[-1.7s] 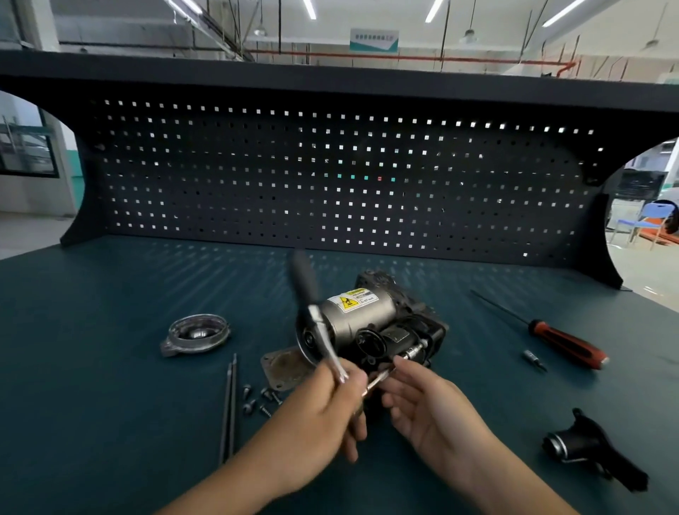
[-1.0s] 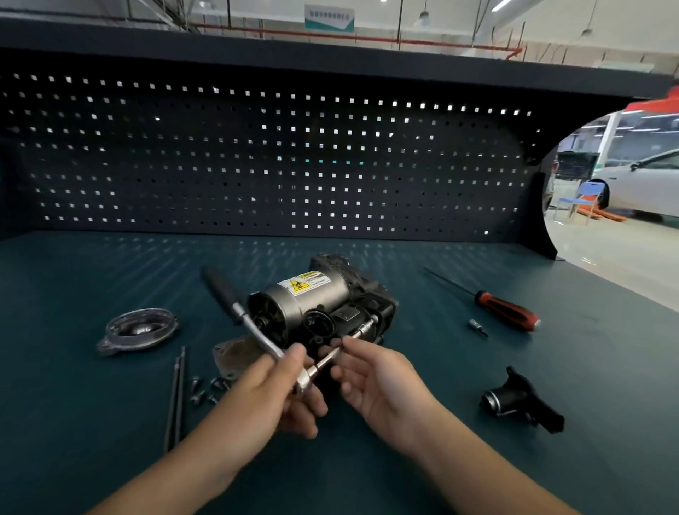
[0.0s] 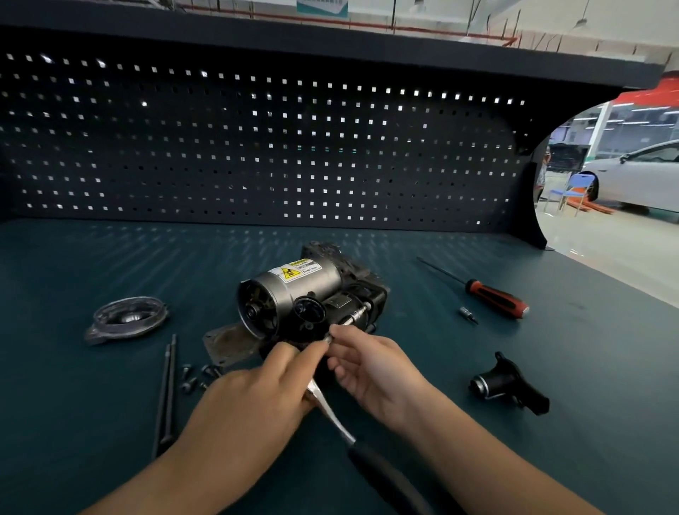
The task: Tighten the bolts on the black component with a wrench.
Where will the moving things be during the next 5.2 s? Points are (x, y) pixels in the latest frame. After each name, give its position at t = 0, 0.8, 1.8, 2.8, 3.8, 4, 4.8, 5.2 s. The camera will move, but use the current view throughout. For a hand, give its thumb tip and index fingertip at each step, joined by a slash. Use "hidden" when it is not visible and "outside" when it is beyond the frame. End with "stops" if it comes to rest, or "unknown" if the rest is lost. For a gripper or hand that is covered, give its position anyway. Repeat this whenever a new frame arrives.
ratchet wrench with black handle and extension: (331, 416) (277, 324) (325, 376) (252, 328) (304, 381) (251, 315) (249, 331) (273, 323)
left hand: (308, 417)/(320, 363) (306, 334)/(306, 351) (314, 382)/(315, 355) (289, 333)/(299, 343) (309, 363)/(314, 345) (284, 321)/(296, 332) (284, 327)/(294, 343) (295, 326)/(297, 335)

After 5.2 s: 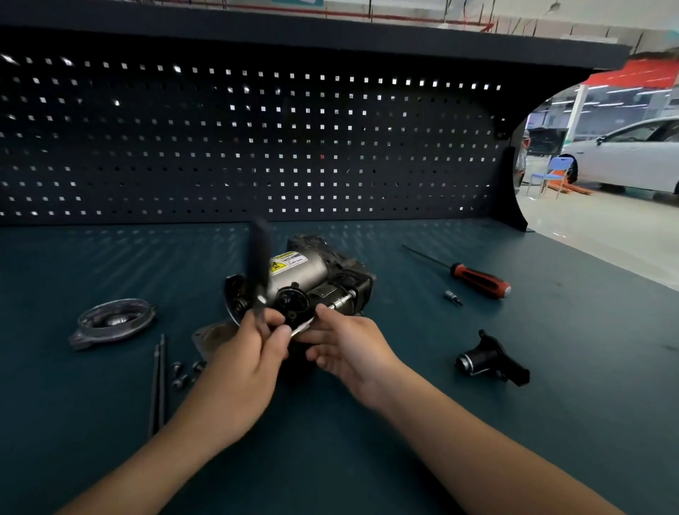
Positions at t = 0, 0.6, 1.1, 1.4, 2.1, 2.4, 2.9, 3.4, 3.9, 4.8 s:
ratchet wrench with black handle and extension: (261, 315) (310, 355) (331, 381) (225, 322) (221, 315) (224, 312) (219, 335) (222, 337) (223, 338) (234, 322)
left hand: (282, 317)/(285, 325) (313, 343)/(315, 331) (316, 372)/(317, 342) (259, 308)/(279, 330) (256, 303)/(285, 325) (263, 306)/(285, 324) (262, 332)/(277, 341) (264, 338)/(279, 344) (266, 339)/(285, 348) (273, 332)/(284, 339)
right hand: (311, 309)/(299, 327) (316, 307)/(306, 325) (314, 306)/(312, 321) (310, 313)/(305, 320) (311, 311)/(303, 311) (308, 306)/(304, 314) (336, 287)/(340, 309) (342, 275)/(347, 278) (343, 273)/(355, 270) (343, 276)/(353, 272)

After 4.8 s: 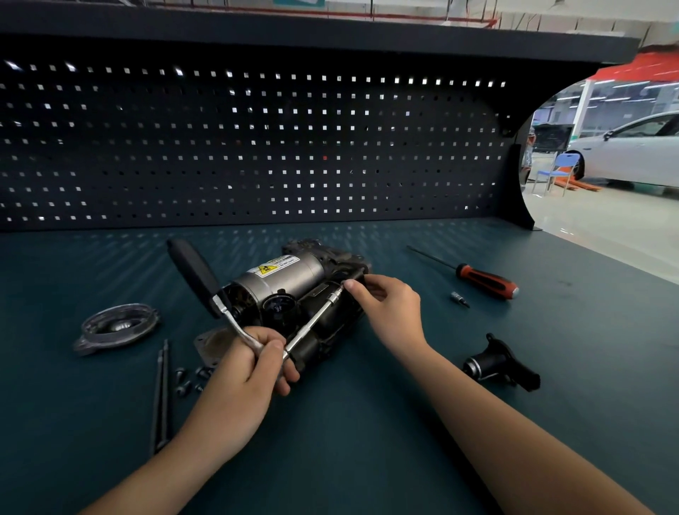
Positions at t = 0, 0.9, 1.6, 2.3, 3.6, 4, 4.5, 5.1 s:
ratchet wrench with black handle and extension: (237, 328) (248, 320) (236, 321) (232, 320) (234, 315) (238, 315) (256, 316) (268, 324)
left hand: (275, 338)/(287, 345) (288, 332)/(303, 339) (273, 330)/(291, 340) (271, 330)/(291, 340) (273, 327)/(289, 334) (276, 325)/(289, 337) (289, 327)/(300, 334) (297, 332)/(303, 338)
right hand: (347, 279)/(357, 275) (347, 278)/(360, 262) (350, 304)/(352, 300) (354, 291)/(364, 290) (362, 284)/(367, 287) (330, 302)/(344, 308) (333, 313)/(327, 313) (356, 301)/(358, 317)

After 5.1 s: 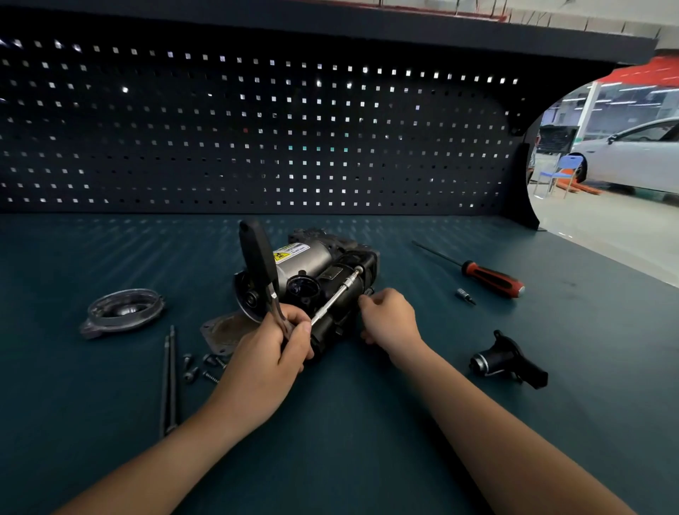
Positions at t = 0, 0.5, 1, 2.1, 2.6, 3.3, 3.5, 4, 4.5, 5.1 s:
ratchet wrench with black handle and extension: (279, 313) (327, 349) (297, 324) (246, 284) (296, 310) (256, 309) (241, 305) (293, 367) (297, 378) (271, 317)
silver and black compressor motor assembly: (308, 282) (306, 281) (306, 281) (306, 281) (312, 282) (321, 285) stops
left hand: (307, 322)/(313, 328) (325, 355)/(325, 336) (313, 324)/(315, 328) (278, 278)/(293, 286) (318, 314)/(330, 312) (291, 323)/(296, 336) (280, 304)/(279, 328) (310, 328)/(295, 335) (315, 332)/(301, 341) (298, 318)/(300, 332)
right hand: (364, 294)/(365, 309) (336, 267)/(356, 298) (338, 265)/(353, 298) (356, 283)/(360, 297) (381, 278)/(371, 251) (370, 306)/(388, 267) (371, 302)/(389, 266) (372, 298)/(391, 268) (343, 285)/(352, 326) (347, 290)/(343, 324)

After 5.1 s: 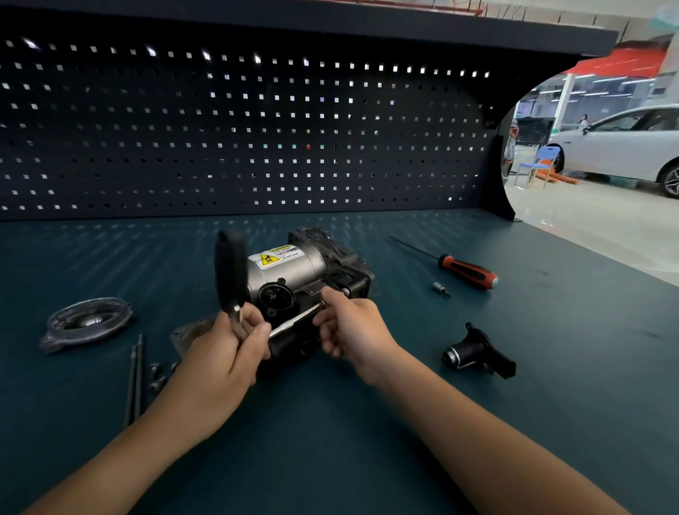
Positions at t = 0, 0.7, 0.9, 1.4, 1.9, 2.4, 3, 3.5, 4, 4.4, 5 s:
ratchet wrench with black handle and extension: (239, 322) (213, 309) (234, 309) (213, 304) (226, 299) (281, 353) (278, 342) (297, 380) (255, 321) (222, 304) (226, 303)
left hand: (265, 321)/(267, 336) (248, 296)/(266, 321) (262, 308)/(267, 318) (246, 297)/(265, 317) (261, 306)/(267, 323) (290, 338)/(294, 343) (282, 333)/(273, 345) (299, 350)/(292, 336) (289, 316)/(292, 330) (265, 305)/(285, 330) (266, 302)/(289, 321)
right hand: (319, 289)/(315, 324) (320, 295)/(312, 329) (321, 300)/(315, 324) (315, 296)/(310, 322) (313, 296)/(309, 327) (308, 299)/(310, 321) (308, 299)/(308, 321) (313, 299)/(313, 319) (315, 298)/(315, 317) (325, 296)/(309, 317) (324, 292)/(303, 314)

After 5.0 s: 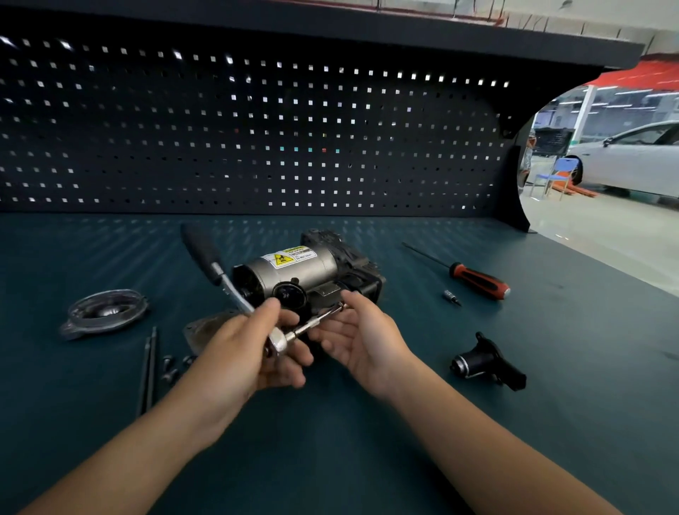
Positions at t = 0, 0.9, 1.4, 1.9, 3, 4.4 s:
ratchet wrench with black handle and extension: (240, 301) (223, 307) (225, 301) (295, 381) (297, 393) (287, 392)
left hand: (278, 301)/(300, 320) (264, 303)/(270, 329) (269, 302)/(278, 328) (294, 390)/(292, 373) (321, 375)/(278, 282) (310, 368)/(277, 291)
right hand: (335, 295)/(313, 315) (318, 300)/(303, 309) (317, 294)/(299, 304) (326, 299)/(326, 321) (348, 320)/(385, 255) (349, 309)/(371, 284)

